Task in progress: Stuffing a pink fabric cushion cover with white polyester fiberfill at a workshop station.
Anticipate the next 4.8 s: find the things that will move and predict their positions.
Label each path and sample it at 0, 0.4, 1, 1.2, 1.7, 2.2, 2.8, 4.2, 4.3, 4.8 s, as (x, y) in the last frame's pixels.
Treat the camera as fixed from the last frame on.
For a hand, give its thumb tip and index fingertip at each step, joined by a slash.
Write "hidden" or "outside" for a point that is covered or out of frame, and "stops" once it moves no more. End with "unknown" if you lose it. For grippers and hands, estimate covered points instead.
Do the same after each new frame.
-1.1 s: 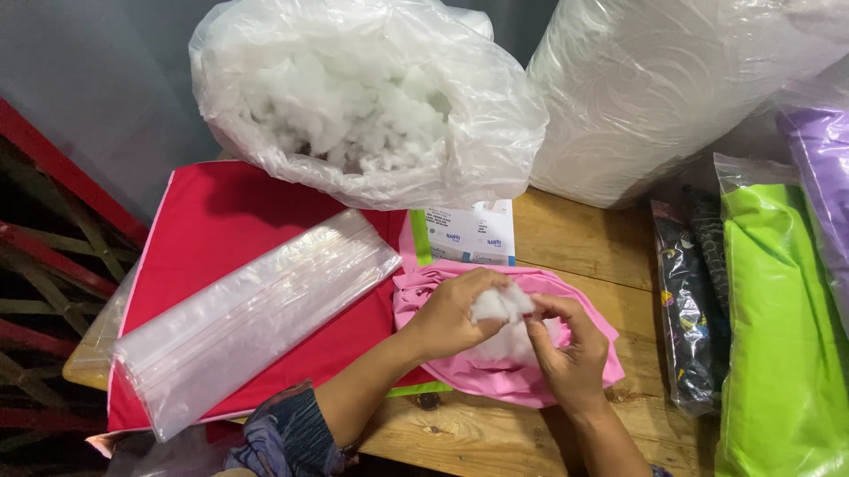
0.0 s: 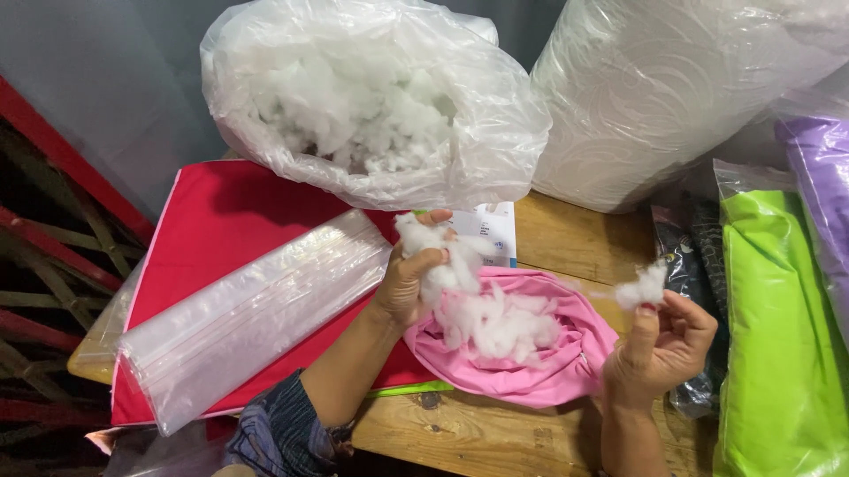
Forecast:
clump of white fiberfill: (442, 258) (468, 284) (459, 275) (471, 282) (498, 304) (470, 272) (474, 277) (457, 256) (461, 260) (462, 271)
left hand: (449, 259)/(449, 218) (478, 294)/(491, 252) (470, 280)/(476, 237) (479, 289)/(486, 242) (508, 336)/(516, 265) (482, 283)/(481, 238) (492, 293)/(489, 267) (468, 259)/(460, 240) (475, 265)/(462, 245) (479, 270)/(469, 252)
right hand: (644, 304)/(662, 298) (565, 317)/(577, 293) (580, 309)/(590, 291) (551, 319)/(562, 290) (522, 321)/(523, 305) (588, 308)/(590, 301) (556, 321)/(562, 297) (572, 300)/(578, 287) (551, 303)/(556, 284) (473, 342)/(473, 313)

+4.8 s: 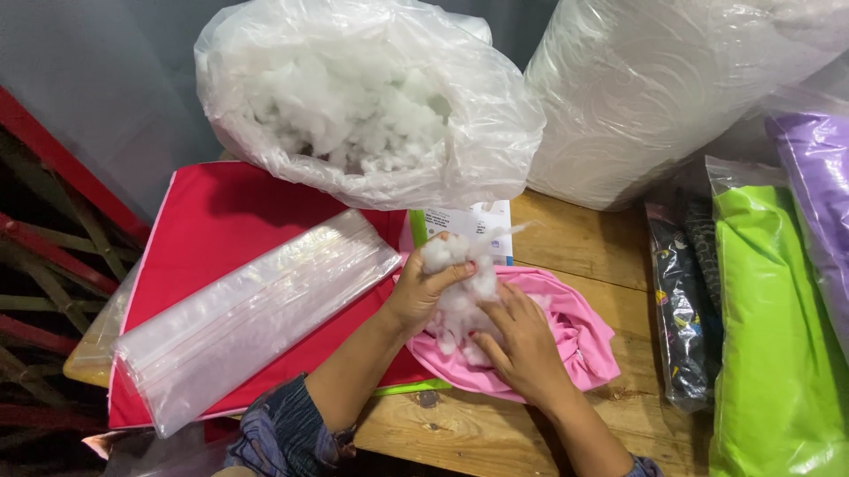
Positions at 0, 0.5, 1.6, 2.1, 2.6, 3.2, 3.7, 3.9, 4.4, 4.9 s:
clump of white fiberfill: (459, 269) (472, 283) (487, 292) (471, 275) (480, 277) (461, 270) (488, 279) (495, 298) (515, 302) (525, 312)
left hand: (476, 268)/(465, 250) (487, 289)/(477, 269) (495, 314)/(499, 274) (489, 293)/(486, 261) (498, 298)/(497, 268) (466, 281)/(481, 250) (477, 304)/(495, 257) (489, 318)/(510, 271) (507, 319)/(516, 292) (511, 343)/(521, 315)
right hand: (471, 340)/(471, 311) (495, 335)/(496, 316) (512, 322)/(522, 286) (556, 301)/(563, 288) (555, 305)/(565, 290) (554, 318)/(543, 298) (523, 309)/(524, 286) (510, 320)/(517, 290) (530, 314)/(544, 289) (545, 314)/(542, 300)

